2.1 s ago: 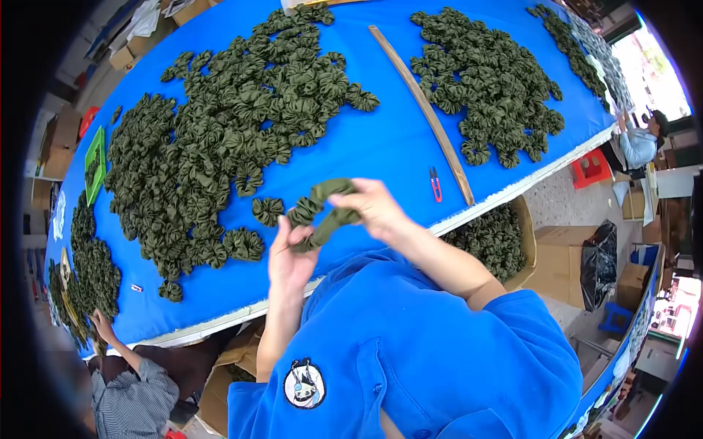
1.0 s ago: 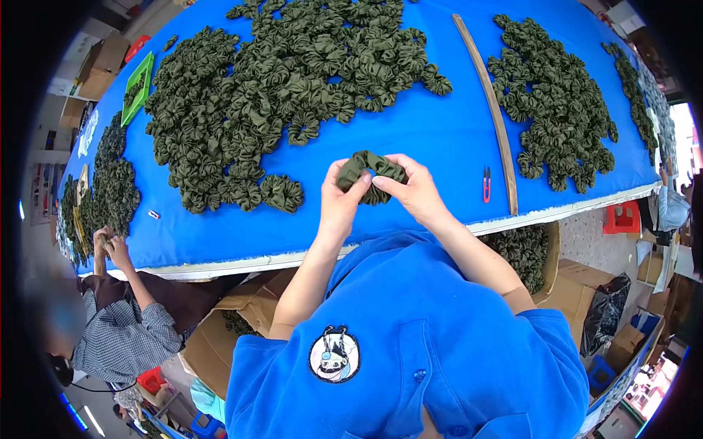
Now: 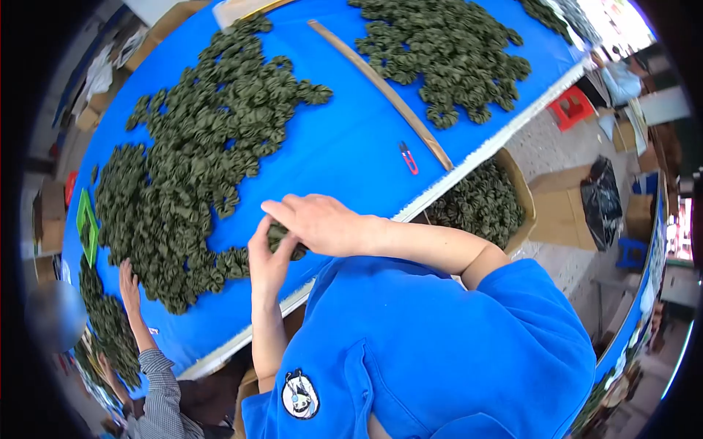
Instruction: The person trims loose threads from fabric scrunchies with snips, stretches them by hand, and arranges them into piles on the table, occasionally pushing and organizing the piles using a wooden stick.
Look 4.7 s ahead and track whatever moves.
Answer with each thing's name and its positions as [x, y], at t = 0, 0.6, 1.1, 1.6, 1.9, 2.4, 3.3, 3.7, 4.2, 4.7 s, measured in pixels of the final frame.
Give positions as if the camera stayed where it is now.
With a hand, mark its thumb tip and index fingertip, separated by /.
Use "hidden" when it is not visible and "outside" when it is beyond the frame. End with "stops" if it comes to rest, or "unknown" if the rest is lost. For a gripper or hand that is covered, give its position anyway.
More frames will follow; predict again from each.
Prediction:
olive green scrunchie: [286, 239] [272, 200] [297, 231] [428, 54] hidden hidden hidden hidden hidden hidden
olive green scrunchie: hidden hidden hidden [205, 170] [210, 178] [251, 197] [271, 236] [270, 256] [280, 266] [275, 267]
left hand: [301, 237]/[284, 209] [259, 214]/[262, 198] [256, 234]/[264, 221] [213, 174]/[196, 166] [216, 178]/[205, 175] [248, 212]/[229, 209] [256, 241]/[244, 229] [266, 235]/[263, 227] [269, 245]/[269, 240] [261, 246]/[264, 241]
right hand: [298, 232]/[275, 211] [281, 220]/[275, 199] [311, 210]/[312, 201] [438, 54]/[446, 52] [340, 144]/[338, 138] [261, 165]/[261, 163] [278, 204]/[276, 207] [279, 203]/[282, 208] [285, 175]/[287, 181] [410, 160]/[415, 155]

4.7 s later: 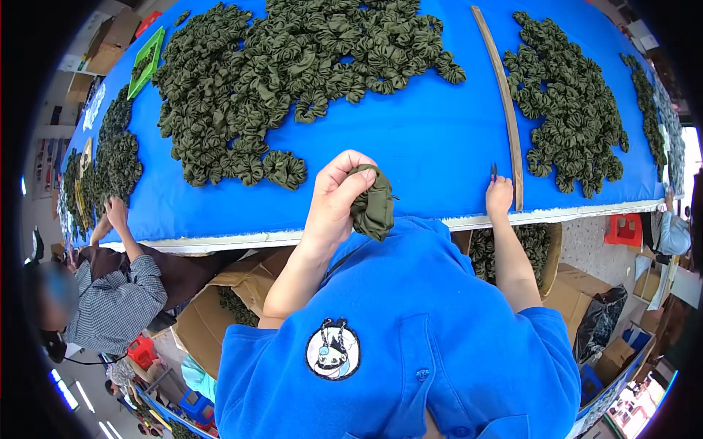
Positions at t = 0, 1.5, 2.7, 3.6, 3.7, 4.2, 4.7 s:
red thread snips: [494, 176] [469, 129] [481, 187] [481, 178] [481, 179] [499, 167] [443, 197]
olive green scrunchie: [371, 203] [377, 205] [348, 203] [387, 201] [389, 203] [381, 203] [392, 217]
left hand: [370, 174]/[376, 171] [383, 181]/[384, 177] [307, 152]/[339, 148] [354, 174]/[372, 168] [352, 175]/[377, 172] [326, 173]/[376, 172] [365, 180]/[385, 184]
right hand: [493, 181]/[499, 180] [461, 140]/[457, 123] [363, 229]/[362, 196] [477, 187]/[485, 180] [482, 185]/[485, 182] [485, 167]/[480, 175] [413, 202]/[408, 197]

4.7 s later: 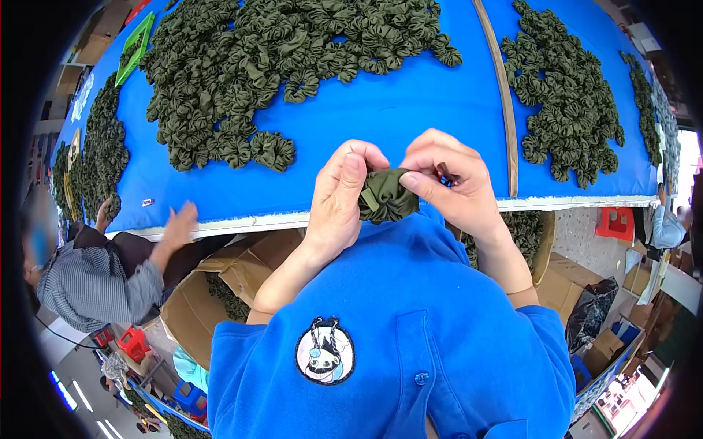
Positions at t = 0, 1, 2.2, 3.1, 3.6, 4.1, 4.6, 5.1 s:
red thread snips: [444, 175] [443, 186] [427, 179] [421, 179] [441, 170] [428, 163] [408, 168] [409, 170]
olive green scrunchie: [388, 195] [383, 207] hidden [384, 207] [390, 202] [378, 196] stops
left hand: [359, 155]/[379, 161] [390, 189]/[394, 182] unknown
right hand: [409, 180]/[405, 174] [415, 184]/[416, 181] [425, 192]/[419, 169] [423, 192]/[417, 173] [415, 182]/[414, 185] [407, 166]/[402, 153] [410, 183]/[410, 160] [414, 183]/[412, 167]

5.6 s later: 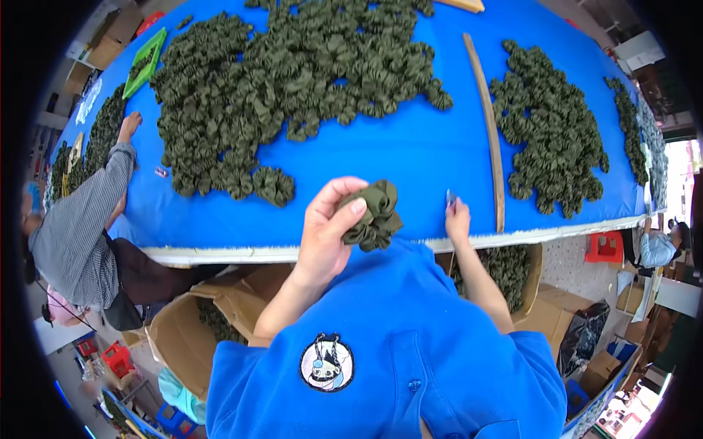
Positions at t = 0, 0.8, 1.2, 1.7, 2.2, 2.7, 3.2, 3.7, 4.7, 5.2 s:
olive green scrunchie: [371, 215] [364, 145] [385, 203] [470, 166] hidden hidden hidden hidden hidden hidden
olive green scrunchie: hidden hidden hidden hidden [384, 77] [386, 77] [428, 110] [367, 152] [392, 77] [346, 179]
left hand: [363, 208]/[364, 185] [343, 165]/[355, 153] [370, 195]/[374, 172] [385, 142]/[389, 136] [374, 78]/[370, 66] [372, 87]/[375, 77] [334, 100]/[365, 91] [353, 127]/[358, 118] [382, 88]/[386, 77] [315, 148]/[339, 147]
right hand: [445, 199]/[450, 188] [407, 164]/[405, 143] [386, 189]/[376, 157] [482, 161]/[480, 149] [526, 147]/[530, 142] [381, 118]/[389, 89] [493, 90]/[488, 71] [387, 151]/[379, 128] [423, 102]/[421, 89] [521, 96]/[525, 93]

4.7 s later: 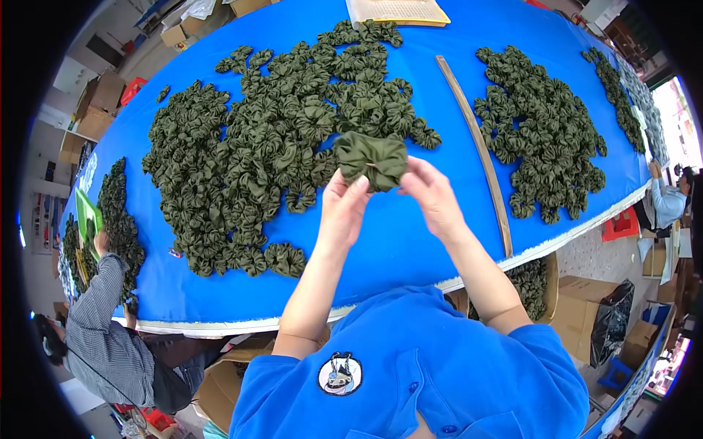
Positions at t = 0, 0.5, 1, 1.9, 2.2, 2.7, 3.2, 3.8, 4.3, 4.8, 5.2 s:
olive green scrunchie: [370, 160] [345, 296] [379, 259] hidden hidden hidden hidden hidden hidden hidden hidden
olive green scrunchie: hidden hidden hidden [384, 138] [382, 190] [374, 242] [362, 216] [520, 142] hidden hidden hidden
olive green scrunchie: [427, 138] [427, 138] [427, 138] [427, 138] [427, 138] [427, 138] [427, 138] [427, 138] [426, 137] [397, 185] [389, 257]
left hand: [363, 178]/[364, 162] [312, 276]/[333, 268] [347, 230]/[353, 229] [378, 155]/[377, 149] [364, 210]/[369, 195] [321, 242]/[331, 223] [341, 236]/[347, 220] [360, 231]/[362, 223] [352, 220]/[355, 216] [376, 202]/[376, 194] [373, 247]/[373, 236]
right hand: [406, 180]/[402, 162] [503, 169]/[506, 163] [375, 260]/[366, 237] [469, 169]/[467, 162] [396, 189]/[393, 172] [424, 222]/[420, 203] [375, 240]/[374, 224] [520, 149]/[528, 145] [432, 135]/[442, 132] [409, 191]/[410, 184] [389, 246]/[383, 217]

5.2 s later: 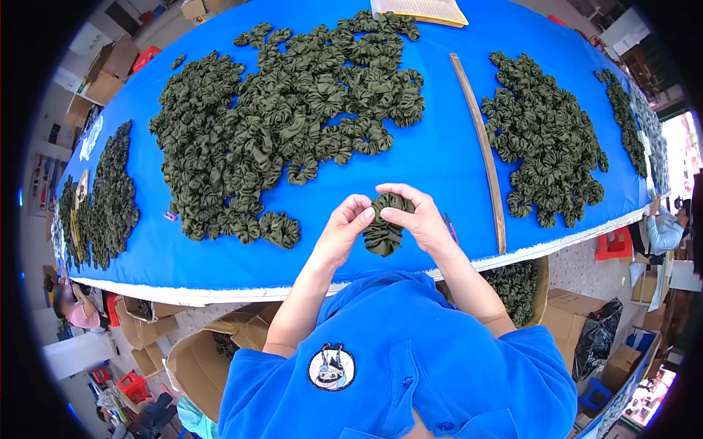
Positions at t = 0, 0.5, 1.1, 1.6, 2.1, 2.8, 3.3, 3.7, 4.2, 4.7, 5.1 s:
olive green scrunchie: [386, 224] [333, 206] [367, 222] [556, 142] hidden hidden hidden hidden hidden hidden hidden
olive green scrunchie: [248, 229] [248, 229] [248, 229] [251, 230] [323, 210] [363, 202] [385, 222] [402, 256] [409, 241] [548, 180] hidden
olive green scrunchie: [279, 229] [279, 229] [279, 229] [279, 229] [310, 234] [304, 229] stops
left hand: [371, 213]/[372, 203] [306, 207]/[316, 201] [334, 230]/[343, 222] [265, 223]/[261, 205] [299, 217]/[297, 210] [335, 203]/[328, 192] [354, 218]/[363, 200] [370, 250]/[378, 216] [372, 223]/[382, 215] [367, 222]/[367, 217] [385, 238]/[379, 233]
right hand: [387, 213]/[384, 185] [386, 216]/[382, 193] [389, 207]/[385, 197] [558, 154]/[553, 154] [436, 194]/[432, 186] [401, 205]/[400, 180] [398, 217]/[391, 204] [416, 233]/[407, 221] [412, 233]/[410, 232] [546, 172]/[544, 170] [590, 142]/[591, 144]

